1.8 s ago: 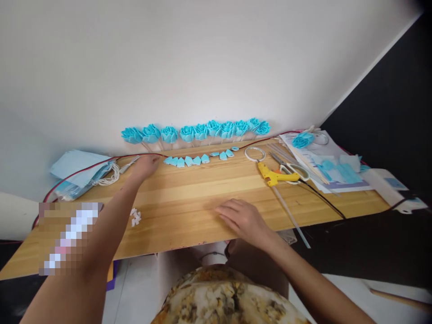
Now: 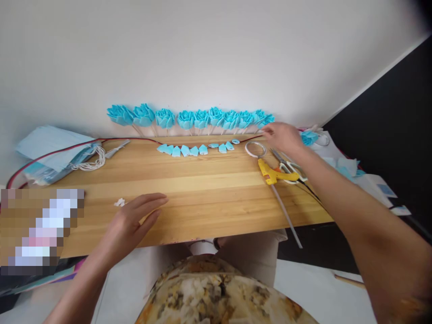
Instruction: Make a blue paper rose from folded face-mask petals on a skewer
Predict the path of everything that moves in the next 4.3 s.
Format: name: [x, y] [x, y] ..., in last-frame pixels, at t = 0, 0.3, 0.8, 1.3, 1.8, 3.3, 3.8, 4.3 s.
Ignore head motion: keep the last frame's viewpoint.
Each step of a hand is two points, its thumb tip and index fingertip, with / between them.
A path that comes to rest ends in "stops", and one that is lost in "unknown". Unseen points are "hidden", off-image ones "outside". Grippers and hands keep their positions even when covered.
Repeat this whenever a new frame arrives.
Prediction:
yellow hot glue gun: [271, 175] [271, 175] [271, 175] hidden hidden [320, 164] [279, 194] [285, 179]
left hand: [158, 211]/[168, 202] [170, 224]/[181, 216] [161, 232]/[170, 225] [125, 213]/[135, 208] [127, 214]/[133, 202] unknown
right hand: [254, 135]/[252, 136] [215, 147]/[216, 146] [216, 147]/[214, 149] [215, 152]/[214, 151] [216, 152]/[210, 145] [324, 175]/[322, 166] [291, 201]/[282, 192] [295, 186]/[289, 177]

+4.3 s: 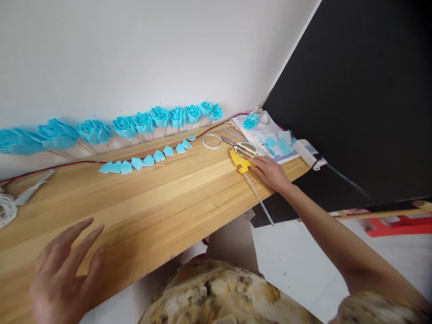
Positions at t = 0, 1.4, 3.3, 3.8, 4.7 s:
bunch of blue and white mask pieces: [278, 144] [292, 121] [158, 221] stops
folded blue mask petal: hidden [284, 141] hidden [158, 173] [151, 179]
right hand: [251, 167]/[246, 160] [290, 123]/[286, 124] unknown

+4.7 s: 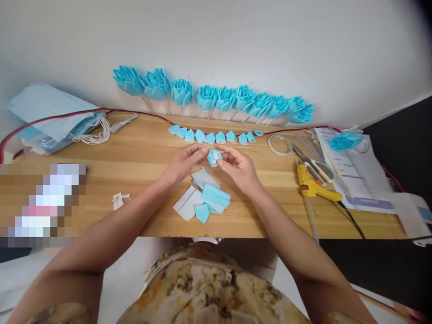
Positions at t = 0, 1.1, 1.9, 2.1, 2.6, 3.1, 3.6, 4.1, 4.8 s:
folded blue mask petal: [214, 157] [216, 159] [231, 145] [220, 150] [185, 130] [175, 128] [167, 126] [159, 124] [159, 124]
left hand: [212, 150]/[208, 158] [206, 158]/[211, 153] [199, 146]/[200, 151] [204, 148]/[204, 150] [181, 135]/[179, 138] [163, 126]/[159, 129] [173, 141]/[177, 133] [195, 156]/[200, 152] [192, 159]/[194, 159]
right hand: [216, 161]/[213, 147] [225, 161]/[221, 163] [234, 147]/[235, 144] [224, 151]/[224, 145] [223, 144]/[222, 137] [229, 149]/[226, 144] [214, 167]/[224, 177] [210, 175]/[211, 177] [265, 141]/[265, 132]

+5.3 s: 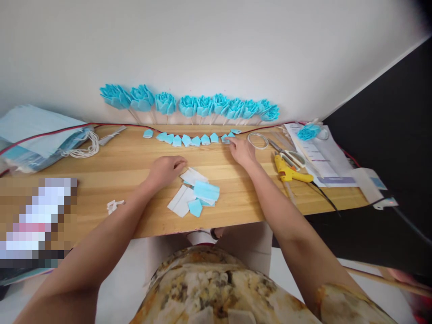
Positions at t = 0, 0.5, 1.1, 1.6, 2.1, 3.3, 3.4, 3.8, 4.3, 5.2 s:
folded blue mask petal: [148, 133] [148, 133] [148, 133] [148, 133] [148, 133] [148, 133] [148, 133] [151, 133] [157, 134] [157, 134]
left hand: [183, 163]/[186, 165] [183, 163]/[186, 165] [183, 163]/[187, 166] [182, 163]/[186, 167] [183, 164]/[185, 168] [142, 131]/[142, 133] [141, 128]/[139, 132] [145, 131]/[144, 134] [148, 123]/[151, 115] [203, 162]/[199, 146]
right hand: [233, 143]/[227, 139] [219, 143]/[213, 138] [204, 144]/[198, 140] [191, 142]/[185, 139] [176, 139]/[169, 139] [215, 144]/[208, 142] [216, 145]/[208, 144] [216, 147]/[207, 145] [207, 156]/[212, 164] [207, 149]/[208, 152]

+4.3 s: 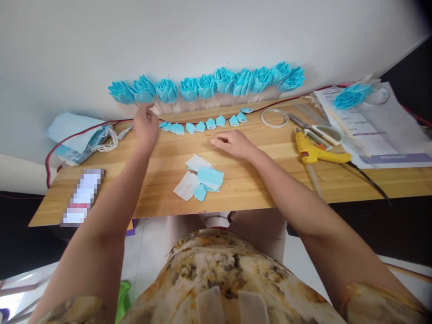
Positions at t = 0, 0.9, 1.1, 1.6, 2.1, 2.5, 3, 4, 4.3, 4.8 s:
white mask fabric square: hidden [200, 134] [200, 133] [202, 125] [219, 113] [196, 134] [185, 129] [253, 113] [236, 130] [243, 138]
left hand: [152, 114]/[155, 106] [205, 147]/[203, 132] [203, 147]/[202, 131] [196, 148]/[199, 134] [197, 146]/[201, 143] [204, 142]/[203, 135] [198, 138]/[198, 140] [189, 133]/[193, 135] stops
right hand: [211, 141]/[218, 149] [209, 133]/[211, 137] [209, 133]/[211, 138] [215, 123]/[219, 130] [230, 110]/[230, 120] [207, 132]/[211, 141] [209, 134]/[203, 125] [263, 115]/[258, 109] [244, 135]/[238, 129] [250, 112]/[248, 113]

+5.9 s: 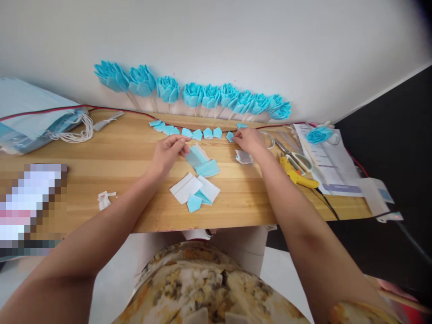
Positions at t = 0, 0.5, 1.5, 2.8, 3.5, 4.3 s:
light blue mask fabric square: [196, 156] [196, 155] [195, 155] [200, 143] [198, 146] [201, 141]
left hand: [187, 139]/[190, 142] [187, 138]/[190, 141] [184, 138]/[188, 140] [194, 143]/[191, 146] [200, 148]/[197, 148] [189, 135]/[189, 140]
right hand: [235, 138]/[234, 139] [243, 126]/[241, 127] [234, 130]/[231, 129] [211, 137]/[214, 143] [207, 147]/[205, 147] [212, 140]/[210, 146]

